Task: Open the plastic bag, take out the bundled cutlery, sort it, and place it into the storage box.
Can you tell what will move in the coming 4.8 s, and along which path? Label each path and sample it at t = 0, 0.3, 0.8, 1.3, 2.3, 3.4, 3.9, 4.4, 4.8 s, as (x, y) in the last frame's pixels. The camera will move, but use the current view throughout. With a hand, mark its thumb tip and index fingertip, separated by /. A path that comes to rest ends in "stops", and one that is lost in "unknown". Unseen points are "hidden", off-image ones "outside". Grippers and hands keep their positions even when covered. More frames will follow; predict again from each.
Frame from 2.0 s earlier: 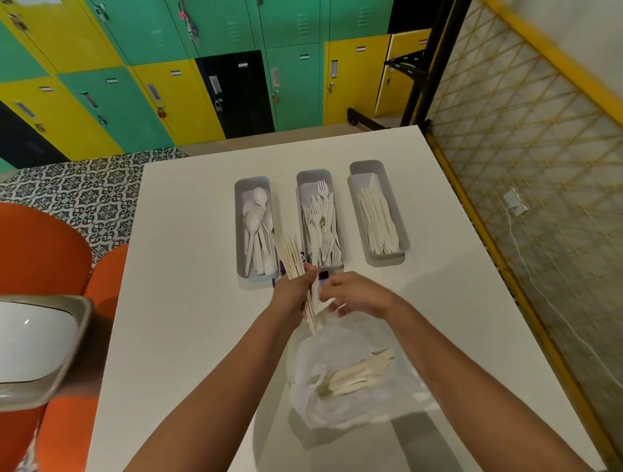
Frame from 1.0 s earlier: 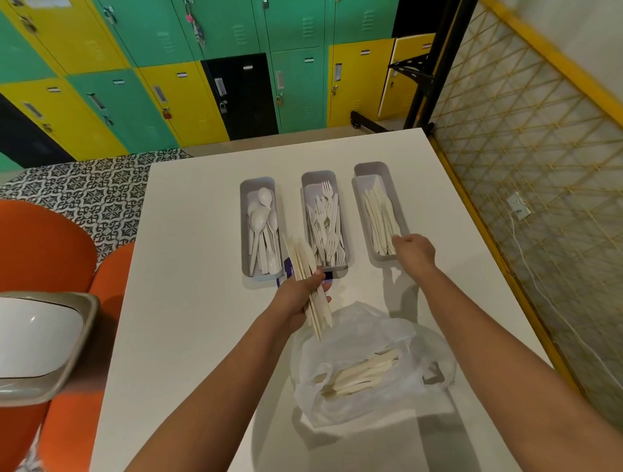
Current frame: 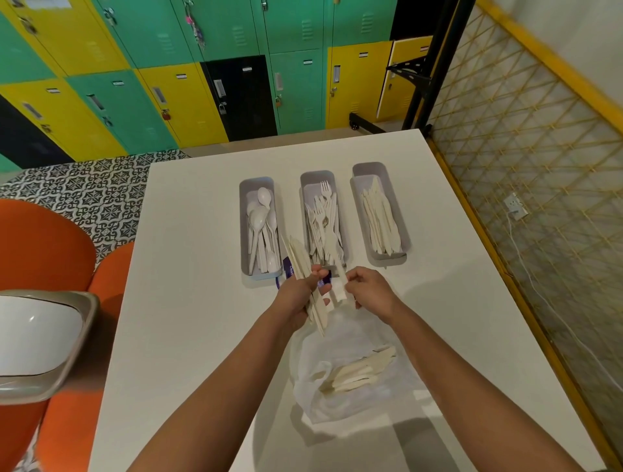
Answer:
white plastic knife: (339, 267) (375, 239) (386, 213) hidden hidden hidden hidden hidden hidden
white plastic knife: hidden hidden hidden hidden (319, 279) (383, 224) hidden hidden hidden
white plastic knife: hidden hidden hidden hidden hidden hidden hidden (318, 270) (374, 240)
left hand: (320, 276)/(326, 271) (317, 281)/(322, 274) (316, 273)/(323, 269) (314, 273)/(320, 270) (317, 274)/(324, 271) (322, 279)/(321, 274) (325, 278)/(328, 274) (315, 271)/(321, 271) (313, 279)/(310, 285)
right hand: (349, 286)/(343, 285) (382, 263)/(379, 263) (392, 241)/(389, 244) (383, 227)/(386, 218) (325, 285)/(326, 291) (393, 245)/(395, 259) (350, 251)/(352, 257) (322, 294)/(323, 292) (377, 265)/(376, 266)

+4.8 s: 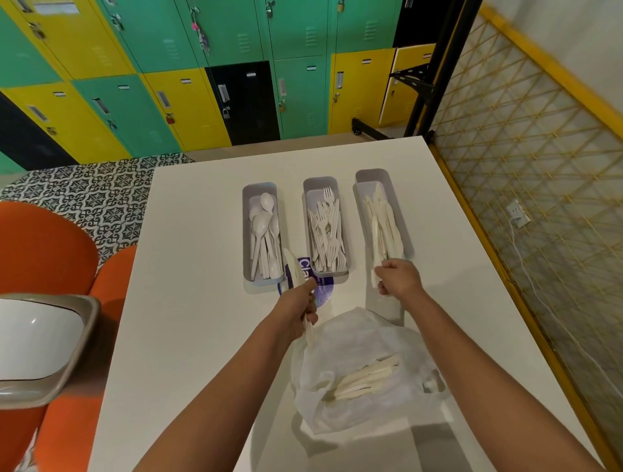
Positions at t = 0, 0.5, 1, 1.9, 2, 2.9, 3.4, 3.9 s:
bundle of plastic knives: (301, 289) (307, 294) (311, 283) (312, 273) (311, 273) (305, 277) (314, 278) (306, 271)
white plastic knife: (377, 247) (387, 227) hidden hidden hidden hidden hidden hidden
white plastic knife: hidden hidden hidden (323, 290) (324, 290) (379, 249) (386, 225) hidden
left hand: (315, 286)/(312, 292) (309, 295)/(314, 290) (312, 279)/(321, 278) (321, 283)/(326, 278) (322, 282)/(326, 278) (306, 288)/(317, 286) (321, 296)/(326, 289) (319, 287)/(322, 284)
right hand: (380, 272)/(378, 274) (389, 236)/(395, 247) (342, 265)/(346, 277) (329, 300)/(320, 301) (333, 298)/(320, 299) (379, 268)/(378, 274) (385, 234)/(393, 231) (319, 304)/(327, 304)

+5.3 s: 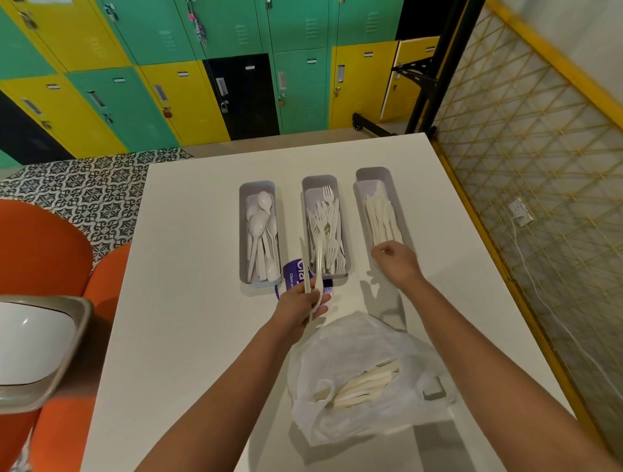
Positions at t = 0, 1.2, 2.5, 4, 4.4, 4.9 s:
translucent white plastic bag: (367, 381) (367, 381) (367, 381) (362, 392) (350, 372) (346, 369)
white plastic knife: hidden (312, 266) (378, 235) hidden hidden hidden
left hand: (319, 295)/(318, 285) (317, 296)/(321, 284) (379, 259)/(374, 246) (355, 383)/(356, 376) (330, 376)/(339, 348) (352, 400)/(358, 363)
right hand: (370, 251)/(370, 256) (388, 269)/(381, 253) (396, 298)/(421, 274) (379, 335)/(384, 331) (373, 376)/(385, 340) (370, 405)/(383, 343)

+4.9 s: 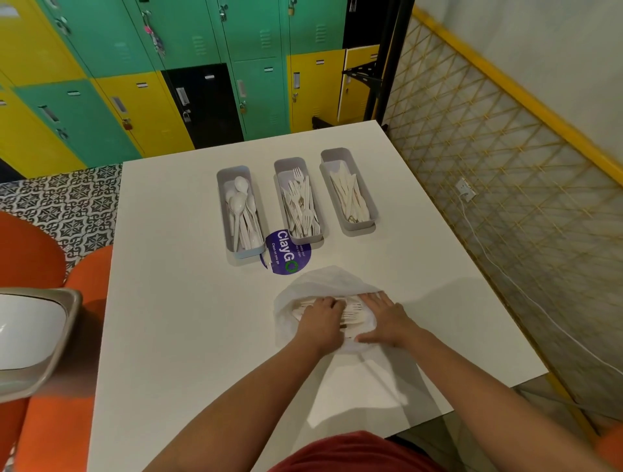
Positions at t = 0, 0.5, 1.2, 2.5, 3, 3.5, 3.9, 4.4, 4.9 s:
translucent white plastic bag: (331, 307) (332, 314) (344, 324) (337, 315) (335, 331) stops
bundle of mixed plastic cutlery: (336, 310) (350, 324) (340, 270) (278, 264) (301, 281) (298, 282) (282, 281) (244, 263) (233, 255)
white plastic spoon: hidden hidden hidden hidden hidden (308, 273) (302, 261) (270, 235) (248, 219)
left hand: (338, 332)/(341, 304) (339, 326)/(337, 308) (345, 281)/(349, 284) (279, 248)/(281, 247) (299, 258)/(303, 257) (303, 267)/(304, 263) (284, 267)/(287, 262) (243, 248)/(245, 245) (230, 240)/(231, 238)
right hand: (354, 337)/(360, 288) (362, 351)/(362, 291) (359, 341)/(359, 290) (337, 349)/(332, 340) (333, 283)/(322, 281) (316, 287)/(312, 283) (316, 277)/(309, 274) (280, 246)/(292, 247) (244, 215)/(254, 218)

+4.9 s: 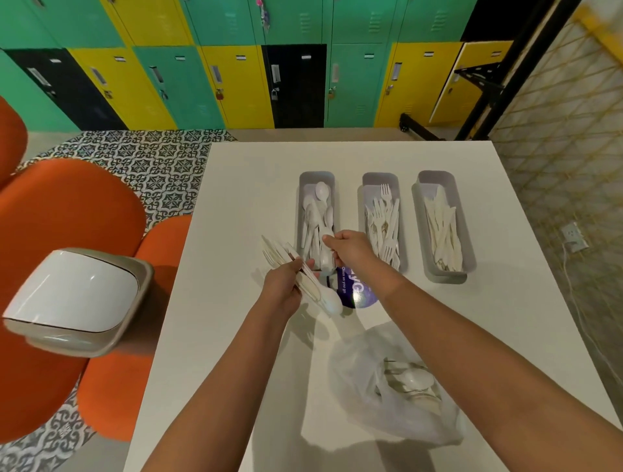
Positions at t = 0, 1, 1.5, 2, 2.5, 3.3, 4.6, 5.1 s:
bundle of mixed plastic cutlery: (302, 277) (297, 276) (301, 283) (294, 278) (308, 282) (324, 290) (328, 296) (336, 296)
white plastic spoon: hidden (318, 274) (327, 250) hidden hidden hidden hidden hidden
white plastic fork: hidden hidden hidden hidden (314, 265) (388, 244) hidden hidden
white plastic fork: hidden hidden hidden hidden hidden hidden (391, 258) (391, 232)
left hand: (304, 264)/(304, 260) (302, 262)/(304, 257) (308, 268)/(313, 262) (301, 263)/(305, 263) (314, 264)/(320, 268) (333, 275)/(339, 277) (339, 289)/(345, 285) (349, 284)/(354, 285)
right hand: (323, 237)/(333, 245) (328, 288)/(330, 290) (330, 260)/(335, 266) (319, 264)/(313, 265) (322, 291)/(321, 293) (395, 262)/(400, 271) (398, 270)/(400, 274) (394, 244)/(400, 254)

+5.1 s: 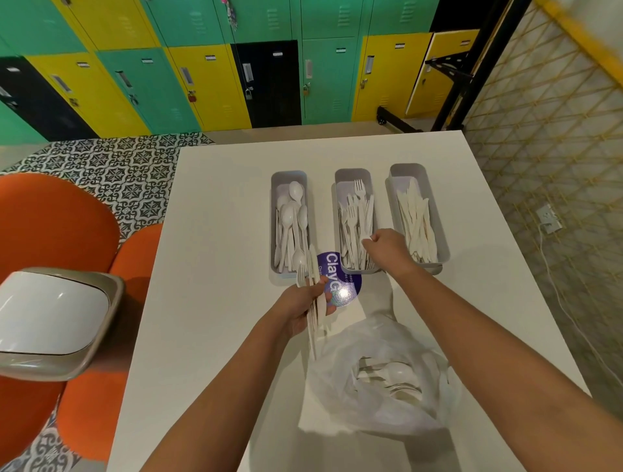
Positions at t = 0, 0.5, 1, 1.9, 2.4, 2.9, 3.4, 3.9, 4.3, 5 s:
bundle of mixed plastic cutlery: (311, 297) (312, 294) (319, 292) (324, 289) (321, 293) hidden hidden hidden hidden hidden
white plastic knife: hidden (327, 275) (350, 259) (423, 222) hidden hidden hidden hidden hidden hidden
white plastic knife: hidden hidden hidden (329, 279) (340, 288) (371, 263) (418, 231) (425, 222) hidden hidden
white plastic fork: hidden hidden hidden hidden hidden (329, 296) (336, 283) (347, 273) (350, 265) (361, 226)
left hand: (324, 284)/(329, 285) (331, 279)/(334, 282) (336, 285)/(342, 283) (339, 276)/(338, 281) (341, 270)/(342, 279) (332, 293)/(334, 281) (338, 285)/(350, 271) (350, 276)/(355, 272) (350, 274)/(352, 263) (360, 243)/(351, 231)
right hand: (368, 241)/(374, 250) (337, 279)/(341, 288) (359, 285)/(355, 291) (415, 232)/(425, 238) (337, 297)/(347, 305) (377, 285)/(378, 291) (426, 258)/(423, 272) (423, 236)/(430, 249) (426, 262)/(455, 255) (410, 292)/(443, 274)

